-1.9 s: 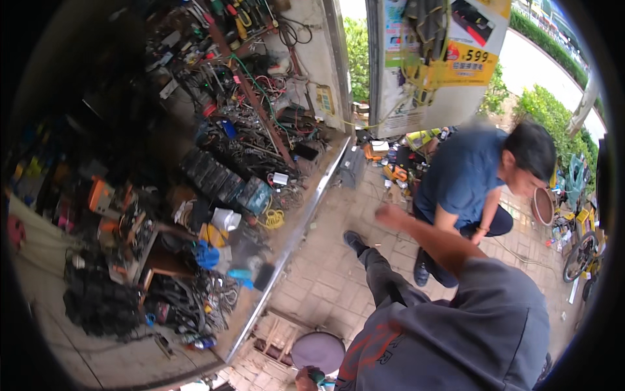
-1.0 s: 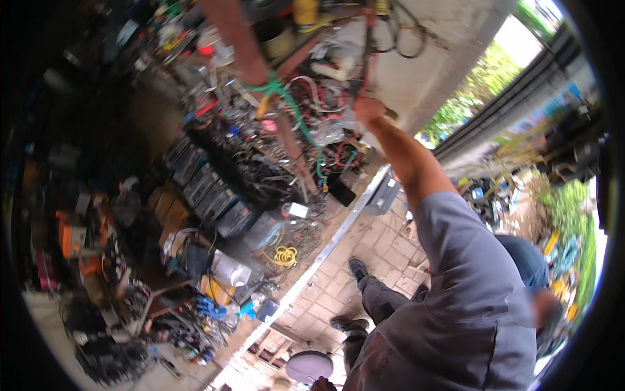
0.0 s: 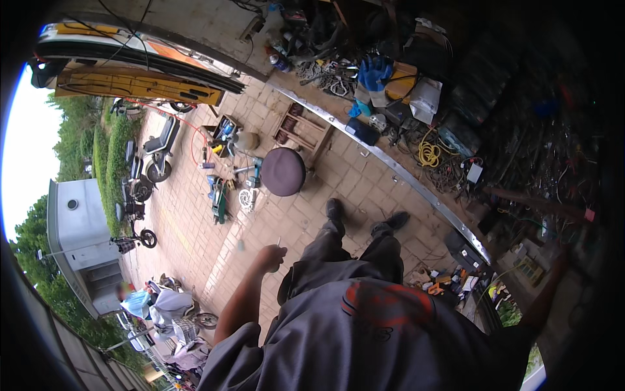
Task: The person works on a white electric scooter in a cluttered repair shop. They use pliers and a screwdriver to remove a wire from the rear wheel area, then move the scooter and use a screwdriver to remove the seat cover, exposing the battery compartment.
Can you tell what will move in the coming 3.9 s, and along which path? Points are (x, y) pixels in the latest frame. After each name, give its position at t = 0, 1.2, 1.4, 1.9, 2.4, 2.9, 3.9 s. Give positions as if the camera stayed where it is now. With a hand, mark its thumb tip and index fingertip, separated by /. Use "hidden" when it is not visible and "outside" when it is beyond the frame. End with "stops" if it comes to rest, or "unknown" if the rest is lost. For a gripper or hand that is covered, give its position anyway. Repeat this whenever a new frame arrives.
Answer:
green ball-handled screwdriver: (278, 247) (213, 259) (207, 265) (230, 238) (221, 238) (221, 237) (184, 261)
black zip tie: hidden (204, 253) (201, 263) (214, 255) (223, 249) (222, 254) hidden
yellow and black pliers: hidden hidden hidden hidden hidden (225, 218) (161, 251)
left hand: (283, 258)/(282, 258) (205, 248)/(213, 244) (202, 259)/(206, 257) (228, 238)/(231, 236) (223, 238)/(223, 235) (222, 239)/(223, 236) (182, 259)/(185, 259)
right hand: (555, 248)/(556, 251) (216, 246)/(220, 247) (209, 255)/(214, 256) (220, 222)/(226, 224) (220, 218)/(220, 220) (225, 218)/(227, 217) (162, 254)/(163, 253)

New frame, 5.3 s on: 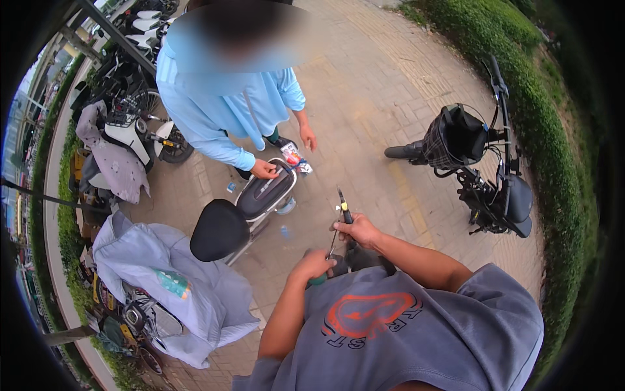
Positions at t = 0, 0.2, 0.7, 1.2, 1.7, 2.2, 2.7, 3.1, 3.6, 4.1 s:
green ball-handled screwdriver: (317, 278) (314, 231) (286, 201) (279, 145) (282, 130) (273, 149) (260, 164) (249, 179) stops
black zip tie: (332, 242) (319, 196) (256, 126) (234, 151) (236, 171) (258, 196) (269, 203) (266, 200) (261, 195) (256, 200)
yellow and black pliers: (345, 208) (323, 151) (251, 104) (222, 137) (221, 165) (240, 193) (255, 199) (260, 200) (250, 197) (242, 201)
left hand: (334, 263)/(329, 264) (307, 210)/(308, 216) (266, 202)/(272, 200) (269, 157)/(272, 153) (277, 138)/(278, 137) (270, 156)/(274, 155) (248, 180)/(251, 184) (263, 203)/(264, 203) (257, 199)/(260, 202) (256, 198)/(257, 202)
right hand: (335, 225)/(338, 228) (316, 169)/(319, 171) (252, 115)/(259, 117) (229, 139)/(231, 138) (226, 162)/(224, 163) (246, 190)/(246, 191) (261, 198)/(261, 198) (266, 197)/(266, 198) (255, 195)/(255, 197) (249, 196)/(250, 197)

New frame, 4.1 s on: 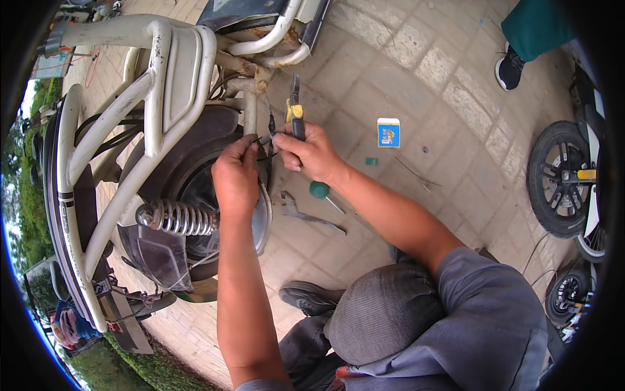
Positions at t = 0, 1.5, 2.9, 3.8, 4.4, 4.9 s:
green ball-handled screwdriver: (321, 192) (321, 192) (321, 192) hidden hidden (308, 309)
yellow and black pliers: (296, 110) (290, 108) (370, 173) (288, 154) (306, 157) (397, 244)
left hand: (253, 146)/(251, 138) (278, 147)/(276, 137) (347, 255)/(340, 243) (333, 228)/(336, 230) (326, 193)/(308, 182) (332, 313)/(312, 288)
right hand: (279, 137)/(278, 138) (284, 134)/(295, 143) (376, 189)/(386, 183) (301, 174)/(296, 154) (311, 184)/(306, 181) (423, 276)/(426, 262)

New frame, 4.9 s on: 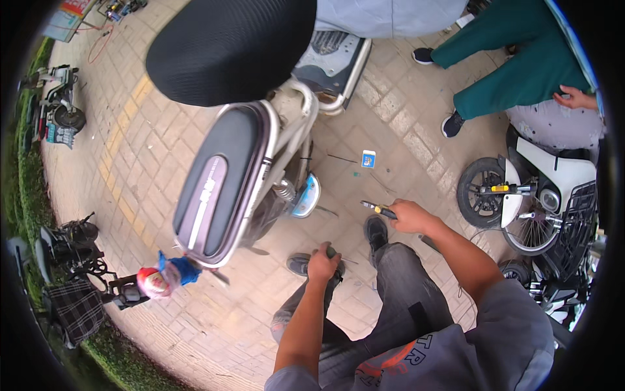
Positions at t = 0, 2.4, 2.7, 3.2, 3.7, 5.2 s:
yellow and black pliers: (380, 209) outside (98, 12) outside hidden hidden
left hand: (341, 258)/(326, 245) outside (98, 1)/(100, 3) outside outside unknown

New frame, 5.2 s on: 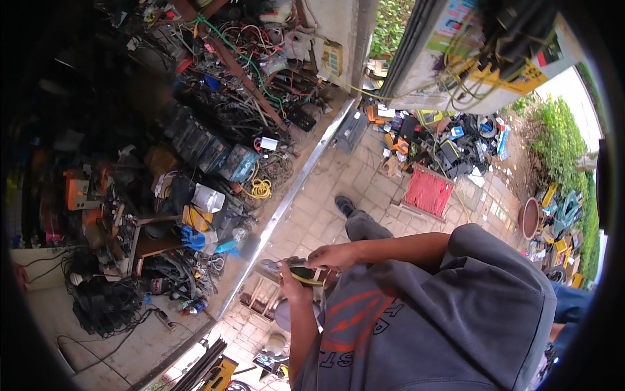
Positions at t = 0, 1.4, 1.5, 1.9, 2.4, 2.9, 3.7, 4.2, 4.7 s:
green ball-handled screwdriver: hidden (395, 349) (383, 356) (355, 364) (346, 367) (359, 383) outside outside outside
yellow and black pliers: (303, 275) (339, 356) (342, 370) hidden hidden hidden hidden hidden hidden
left hand: (279, 264)/(291, 258) (390, 351)/(392, 345) (382, 355)/(381, 352) (392, 370)/(391, 367) (439, 345)/(444, 342) outside outside outside outside
right hand: (305, 263)/(306, 272) (344, 351)/(337, 343) (358, 358)/(354, 349) (358, 367)/(359, 360) (348, 369)/(345, 365) (359, 386)/(358, 381) outside outside outside

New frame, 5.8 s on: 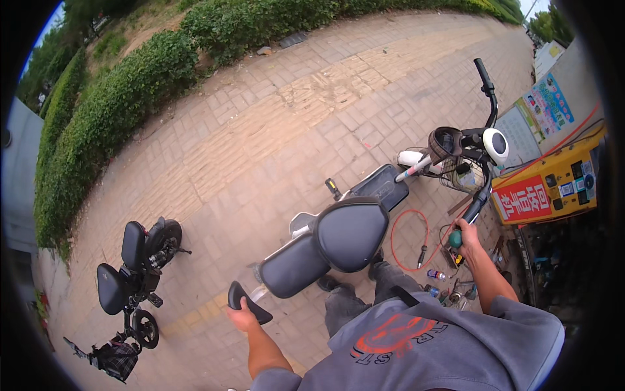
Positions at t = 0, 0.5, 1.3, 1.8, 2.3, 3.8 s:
green ball-handled screwdriver: (455, 238) (432, 256) hidden hidden (429, 63) (394, 85)
white electric scooter with black seats and backrest: (363, 220) (331, 229) (317, 206) (327, 148) (332, 106) (312, 193)
left hand: (243, 300)/(229, 306) (229, 310)/(217, 318) (249, 286)/(263, 277) (290, 245)/(295, 249) (303, 246)/(287, 245) (328, 302)/(321, 305)
right hand: (456, 220)/(456, 223) (429, 236)/(431, 237) (472, 122)/(480, 118) (435, 45)/(439, 40) (416, 57)/(418, 55) (378, 78)/(380, 79)

